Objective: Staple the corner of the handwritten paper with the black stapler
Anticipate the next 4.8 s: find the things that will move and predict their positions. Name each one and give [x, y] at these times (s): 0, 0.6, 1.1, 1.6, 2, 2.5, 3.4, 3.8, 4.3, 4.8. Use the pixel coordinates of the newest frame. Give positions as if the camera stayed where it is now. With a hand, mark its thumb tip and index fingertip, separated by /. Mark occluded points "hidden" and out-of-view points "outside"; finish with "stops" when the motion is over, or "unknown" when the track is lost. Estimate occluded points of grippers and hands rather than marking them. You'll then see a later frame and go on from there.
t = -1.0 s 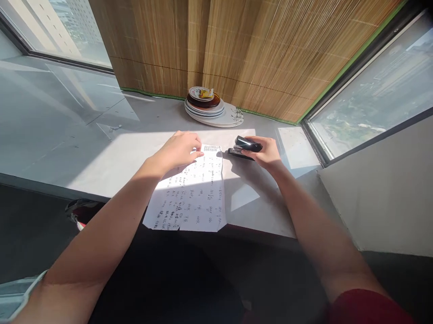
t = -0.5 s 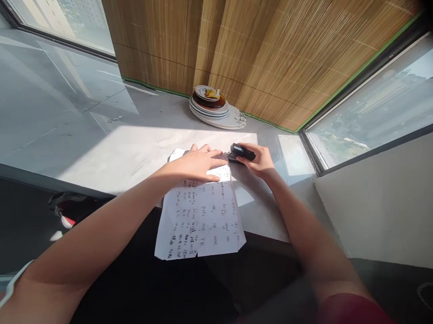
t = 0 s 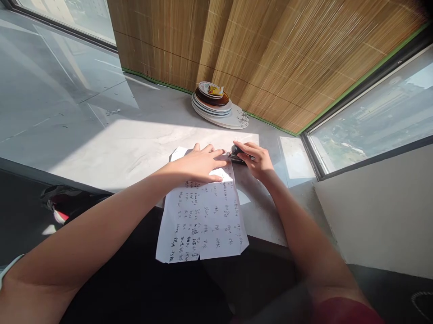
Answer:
black stapler: [239, 154] [235, 155] [234, 156] [242, 153] [245, 150] [201, 159] [250, 170] stops
handwritten paper: [202, 208] [202, 208] [202, 208] [202, 208] [202, 208] [202, 208] [240, 193] [200, 179] [176, 175] [206, 186]
left hand: [223, 180]/[229, 169] [224, 180]/[228, 170] [224, 181]/[227, 172] [223, 181]/[230, 167] [220, 179]/[227, 162] [185, 123]/[190, 123] [187, 100]/[194, 119] [174, 84]/[190, 112] [150, 97]/[165, 113] [193, 161]/[200, 154]
right hand: [239, 153]/[230, 144] [235, 153]/[226, 146] [235, 153]/[224, 148] [243, 156]/[234, 143] [242, 155]/[245, 153] [201, 166]/[205, 167] [253, 156]/[251, 144] [206, 140]/[206, 131] [179, 131]/[184, 120] [219, 145]/[215, 148]

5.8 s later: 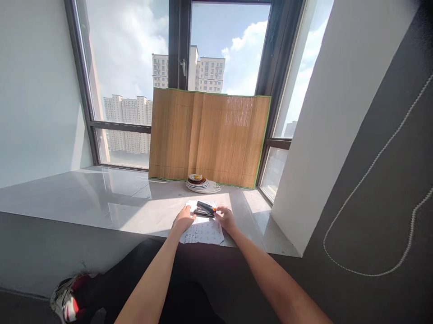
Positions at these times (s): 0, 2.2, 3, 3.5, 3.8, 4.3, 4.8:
left hand: [194, 215]/[192, 207] [195, 208]/[192, 205] [189, 199]/[188, 201] [183, 197]/[183, 195] [181, 195]/[181, 194] [186, 196]/[188, 196] [198, 198]/[198, 198]
right hand: [215, 214]/[214, 212] [196, 215]/[187, 204] [223, 200]/[221, 201] [232, 202]/[228, 200] [227, 196]/[224, 196] [204, 215]/[199, 207] [206, 210]/[204, 206]

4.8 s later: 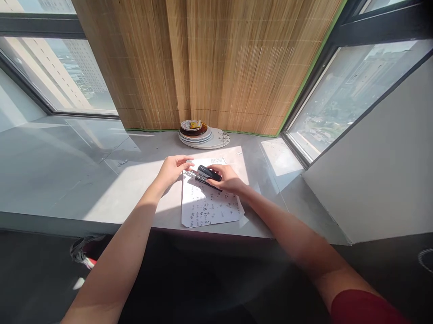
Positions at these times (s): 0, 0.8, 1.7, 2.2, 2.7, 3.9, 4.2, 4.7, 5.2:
black stapler: [208, 176] [209, 176] [217, 172] [216, 165] [232, 165] [225, 169] [222, 170] [224, 163] [232, 180]
handwritten paper: [210, 193] [210, 193] [210, 193] [210, 193] [199, 203] [201, 213] [201, 213] [201, 213] [233, 202]
left hand: [193, 164]/[194, 162] [197, 173]/[198, 175] [196, 175]/[198, 172] [203, 167]/[205, 163] [207, 184]/[211, 180] [215, 189]/[220, 177] [214, 189]/[220, 178] [197, 162]/[200, 161] [184, 158]/[189, 161]
right hand: [208, 180]/[204, 174] [208, 178]/[205, 172] [215, 174]/[211, 168] [219, 166]/[215, 159] [234, 166]/[229, 161] [231, 166]/[219, 163] [228, 170]/[218, 166] [223, 168]/[225, 162] [230, 180]/[233, 177]

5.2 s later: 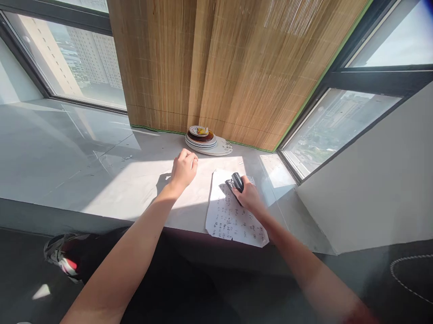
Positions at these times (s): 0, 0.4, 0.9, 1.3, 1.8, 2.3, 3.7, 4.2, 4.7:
black stapler: [236, 186] [237, 186] [224, 180] [224, 180] [224, 180] [205, 179] [204, 181] [207, 171] [212, 167]
handwritten paper: [233, 208] [235, 206] [226, 198] [180, 199] [206, 199] stops
left hand: [194, 160]/[198, 164] [193, 157]/[198, 161] [193, 156]/[199, 159] [159, 149]/[166, 151] [186, 168]/[192, 170] [186, 176]/[194, 176] [183, 167]/[183, 170] [183, 161]/[186, 162] [186, 166]/[189, 162]
right hand: [234, 186]/[236, 184] [241, 176]/[239, 173] [222, 170]/[217, 164] [180, 165]/[180, 156] [213, 170]/[213, 162] [207, 185]/[210, 182] [214, 175]/[215, 179] [214, 176]/[206, 172] [218, 174]/[214, 168]

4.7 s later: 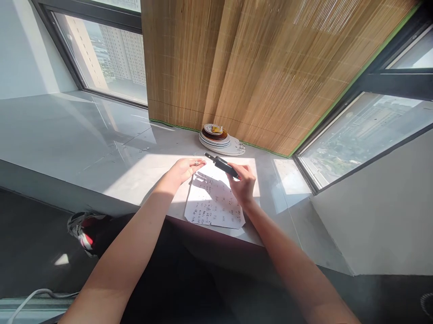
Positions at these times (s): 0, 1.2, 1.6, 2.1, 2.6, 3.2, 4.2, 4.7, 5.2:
black stapler: [223, 166] [220, 180] [220, 180] [220, 180] [218, 179] [217, 177] [219, 180] [228, 184] [244, 171]
left hand: [197, 161]/[201, 158] [194, 156]/[197, 156] [190, 148]/[191, 148] [190, 146]/[191, 146] [210, 160]/[207, 157] [209, 172]/[206, 170] [213, 180]/[217, 175] [205, 182]/[209, 174] unknown
right hand: [229, 172]/[225, 166] [246, 172]/[244, 173] [244, 165]/[241, 165] [238, 169]/[236, 171] [223, 181]/[222, 174] [220, 183]/[222, 183] [223, 183]/[223, 179] [232, 186]/[232, 182] [245, 174]/[245, 170]

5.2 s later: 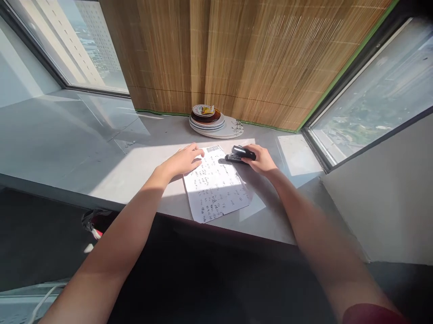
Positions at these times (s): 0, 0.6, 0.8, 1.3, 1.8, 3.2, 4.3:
black stapler: [241, 155] [238, 158] [239, 158] [236, 157] [236, 157] [244, 154] [243, 173]
handwritten paper: [208, 188] [197, 194] [198, 199] stops
right hand: [241, 158]/[240, 153] [239, 161]/[234, 155] [240, 161]/[234, 154] [238, 158]/[228, 149] [238, 159]/[228, 151] [245, 159]/[240, 149] [250, 155]/[248, 156]

